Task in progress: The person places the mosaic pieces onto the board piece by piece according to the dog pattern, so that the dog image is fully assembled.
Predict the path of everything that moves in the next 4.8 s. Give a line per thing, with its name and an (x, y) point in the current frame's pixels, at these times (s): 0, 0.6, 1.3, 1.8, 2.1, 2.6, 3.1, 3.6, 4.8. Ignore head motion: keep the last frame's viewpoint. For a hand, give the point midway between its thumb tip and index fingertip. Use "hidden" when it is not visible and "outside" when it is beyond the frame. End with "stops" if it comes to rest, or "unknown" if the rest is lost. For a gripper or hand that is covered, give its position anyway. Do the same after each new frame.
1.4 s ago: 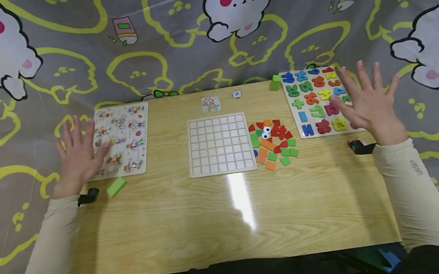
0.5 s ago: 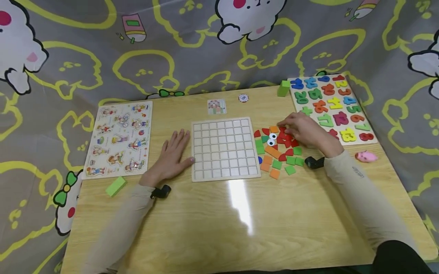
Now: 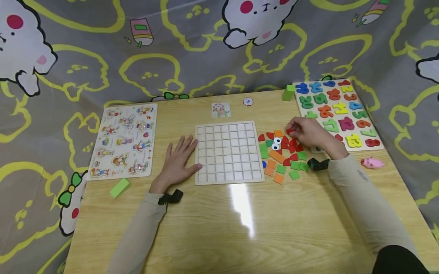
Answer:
red quarter-circle mosaic tile: (289, 131) (221, 120) (209, 130) stops
orange square mosaic tile: (279, 134) (279, 134) (279, 134) (279, 134) (277, 134) (276, 132) (277, 133) (271, 116) (217, 128)
right hand: (295, 130) (229, 119) (216, 129) (280, 126) (283, 131) (281, 130) (280, 130) (272, 118) (224, 126)

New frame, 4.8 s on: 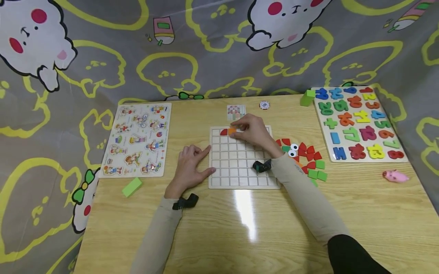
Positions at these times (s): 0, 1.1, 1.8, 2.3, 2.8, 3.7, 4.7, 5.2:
red quarter-circle mosaic tile: (286, 142) (283, 132) (246, 126) (241, 131) stops
dark green quarter-circle mosaic tile: (285, 149) (285, 149) (285, 149) (285, 149) (285, 149) (288, 147) (289, 141) (289, 140)
right hand: (240, 129) (289, 132) (253, 131) (248, 132) (247, 133) (293, 148) (284, 143) (284, 134)

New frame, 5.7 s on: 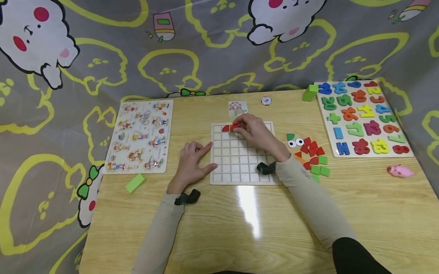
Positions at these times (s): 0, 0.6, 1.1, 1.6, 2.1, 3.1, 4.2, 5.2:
red quarter-circle mosaic tile: (235, 127) (218, 136) stops
light green square mosaic tile: (281, 149) (281, 149) (282, 149) (282, 149) (282, 133) (218, 144) stops
right hand: (241, 127) (223, 136) (248, 130) (288, 149) (288, 132) (225, 144) (271, 136) (318, 144)

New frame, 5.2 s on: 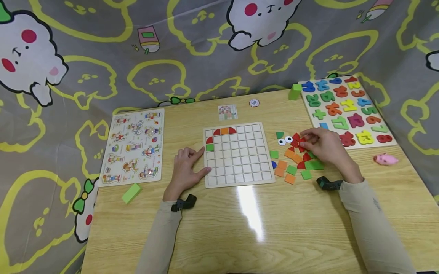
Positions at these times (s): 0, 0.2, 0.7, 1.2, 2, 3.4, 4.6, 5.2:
red quarter-circle mosaic tile: (296, 137) (296, 137) (293, 139) (290, 134) (211, 153) stops
white eye mosaic tile: (289, 139) (289, 139) (289, 139) (289, 139) (289, 139) hidden (283, 139) (270, 130)
right hand: (305, 140) (305, 135) (297, 137) (296, 133) (217, 152) (269, 132) (287, 139) (274, 131)

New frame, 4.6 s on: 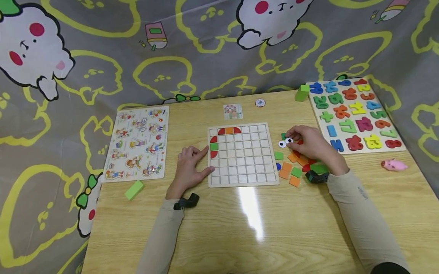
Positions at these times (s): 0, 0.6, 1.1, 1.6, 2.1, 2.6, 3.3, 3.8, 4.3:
white eye mosaic tile: (289, 141) (277, 131) (249, 132) (228, 134) (221, 138) stops
right hand: (294, 141) (280, 132) (254, 132) (234, 135) (228, 139) (228, 138) (282, 138) (285, 145) (284, 141)

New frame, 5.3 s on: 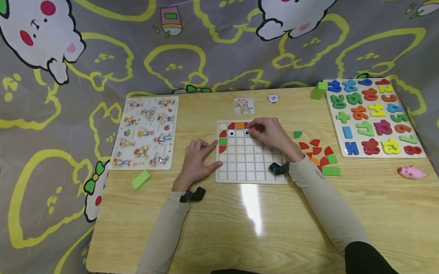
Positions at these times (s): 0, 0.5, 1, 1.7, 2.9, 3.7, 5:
red triangle mosaic tile: (309, 155) (309, 155) (309, 155) (310, 153) (248, 127) (240, 135) (241, 135)
right hand: (254, 130) (256, 133) (305, 128) (315, 154) (254, 128) (246, 136) (307, 145)

